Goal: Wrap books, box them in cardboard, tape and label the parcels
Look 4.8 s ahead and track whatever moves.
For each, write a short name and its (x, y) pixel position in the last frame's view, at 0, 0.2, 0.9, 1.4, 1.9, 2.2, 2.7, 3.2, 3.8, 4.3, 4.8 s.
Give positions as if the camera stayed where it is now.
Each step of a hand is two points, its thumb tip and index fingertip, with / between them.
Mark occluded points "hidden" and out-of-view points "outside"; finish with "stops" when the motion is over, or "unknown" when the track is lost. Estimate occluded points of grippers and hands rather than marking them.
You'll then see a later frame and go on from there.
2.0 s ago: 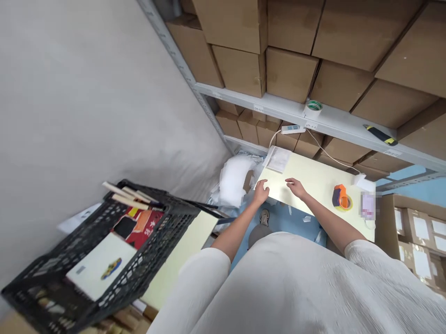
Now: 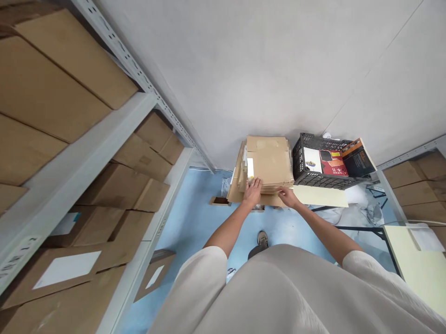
brown cardboard box with white labels: (269, 161) (269, 161) (268, 162) (267, 159) (270, 155) (282, 148) (356, 164) (440, 243) outside (441, 270) (427, 269)
left hand: (259, 192)/(265, 180) (255, 194)/(261, 182) (258, 188)/(262, 177) (259, 183)/(262, 176) (256, 174)/(263, 166) (267, 167)/(277, 159) (340, 180)/(350, 176) (424, 247)/(433, 248) (445, 263)/outside (426, 262)/(426, 263) (414, 252)/(412, 252)
right hand: (279, 194)/(275, 192) (277, 193)/(273, 191) (276, 190)/(271, 188) (274, 184)/(269, 177) (279, 173)/(271, 167) (292, 170)/(285, 159) (365, 196)/(359, 182) (445, 275)/(443, 257) outside (423, 274)/(421, 271) (436, 282)/(428, 276)

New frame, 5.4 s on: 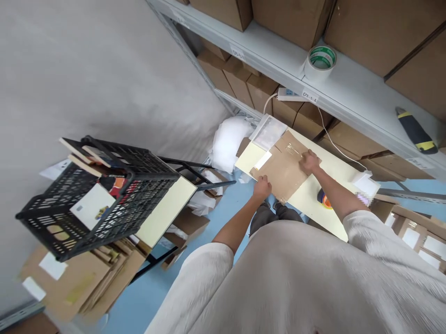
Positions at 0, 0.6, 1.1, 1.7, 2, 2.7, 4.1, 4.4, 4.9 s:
brown cardboard box with white labels: (284, 166) (282, 167) (281, 162) (286, 163) (286, 164) (283, 164) (302, 167) stops
left hand: (268, 183)/(268, 181) (264, 183)/(261, 178) (261, 158)/(261, 149) (266, 150)/(269, 146) (267, 147)/(270, 145) (268, 146)/(268, 139) (281, 150)/(281, 148) (284, 152)/(279, 149) (281, 161)/(285, 160)
right hand: (301, 161)/(301, 156) (307, 159)/(310, 154) (308, 175)/(309, 175) (303, 182)/(308, 180) (301, 173)/(309, 173) (301, 173)/(314, 171) (344, 173)/(338, 162) (333, 175)/(335, 165) (335, 178)/(327, 172)

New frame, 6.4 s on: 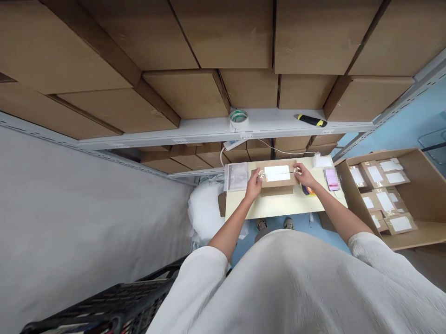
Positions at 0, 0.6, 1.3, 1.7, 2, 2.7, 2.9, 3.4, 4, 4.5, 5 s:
orange and blue tape dispenser: (307, 189) (307, 189) (307, 189) (307, 189) (307, 189) (308, 183) (309, 183) (314, 178) (284, 169) (288, 170) (289, 169)
left hand: (263, 177)/(261, 168) (262, 180)/(260, 168) (264, 175)/(257, 163) (263, 184)/(260, 174) (271, 188)/(272, 180) stops
right hand: (292, 174)/(292, 167) (294, 175)/(292, 169) (289, 174)/(290, 162) (289, 183)/(290, 170) (294, 182)/(295, 171) (301, 188)/(304, 187) (302, 188)/(305, 188) (319, 181)/(316, 182) (291, 168)/(289, 169) (288, 179)/(291, 169) (292, 178)/(294, 169)

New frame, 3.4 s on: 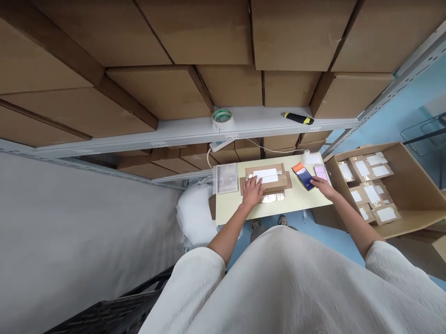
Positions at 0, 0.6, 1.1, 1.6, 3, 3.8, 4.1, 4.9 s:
orange and blue tape dispenser: (304, 176) (269, 170) (274, 170) (275, 169) (269, 171) (265, 170) stops
left hand: (262, 188)/(263, 180) (263, 188)/(263, 179) (263, 188)/(263, 179) (261, 188)/(262, 180) (251, 174)/(243, 168) (241, 181)/(235, 178) (247, 180)/(242, 178) (246, 181)/(246, 175)
right hand: (309, 180)/(306, 180) (281, 168)/(278, 169) (278, 179)/(281, 169) (282, 178)/(283, 169) (281, 177)/(281, 169) stops

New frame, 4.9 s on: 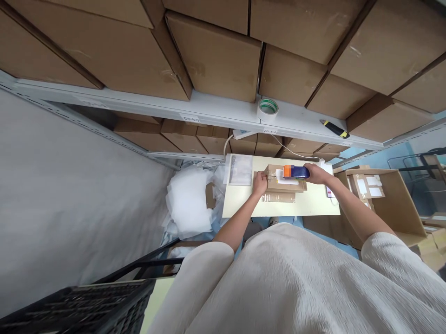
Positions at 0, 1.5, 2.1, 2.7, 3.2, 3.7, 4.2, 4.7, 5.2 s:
orange and blue tape dispenser: (295, 172) (331, 179) (317, 179) (312, 178) (314, 179) (319, 182) (322, 185) (319, 188) (325, 192)
left hand: (265, 178)/(266, 172) (275, 183)/(274, 167) (277, 186)/(276, 167) (277, 186)/(277, 167) (278, 186)/(278, 167) (279, 187)/(277, 167) (277, 187)/(276, 167) (277, 187)/(276, 168) (284, 175)/(273, 159)
right hand: (304, 178)/(304, 173) (337, 185)/(333, 179) (320, 185)/(316, 177) (312, 183)/(308, 177) (309, 183)/(308, 176) (311, 184)/(316, 185) (319, 189)/(320, 188) (313, 195)/(315, 192) (291, 175)/(302, 166)

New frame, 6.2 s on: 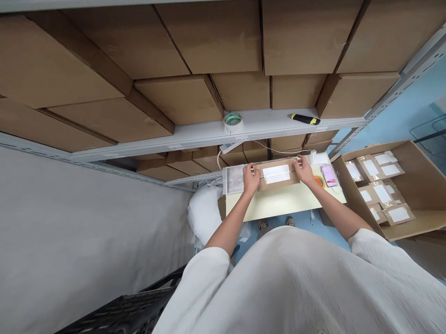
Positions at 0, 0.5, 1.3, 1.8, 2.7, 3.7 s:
brown cardboard box with white labels: (276, 174) (275, 179) (274, 178) (273, 175) (273, 183) (270, 186)
left hand: (256, 168)/(254, 163) (260, 189)/(253, 180) (259, 178)/(248, 169) (255, 179)/(243, 169) (261, 188)/(262, 182) (262, 207)/(261, 189)
right hand: (294, 160)/(297, 156) (296, 181)/(296, 179) (290, 172)/(290, 169) (293, 177)/(294, 177) (292, 175)/(289, 174) (282, 197)/(279, 170)

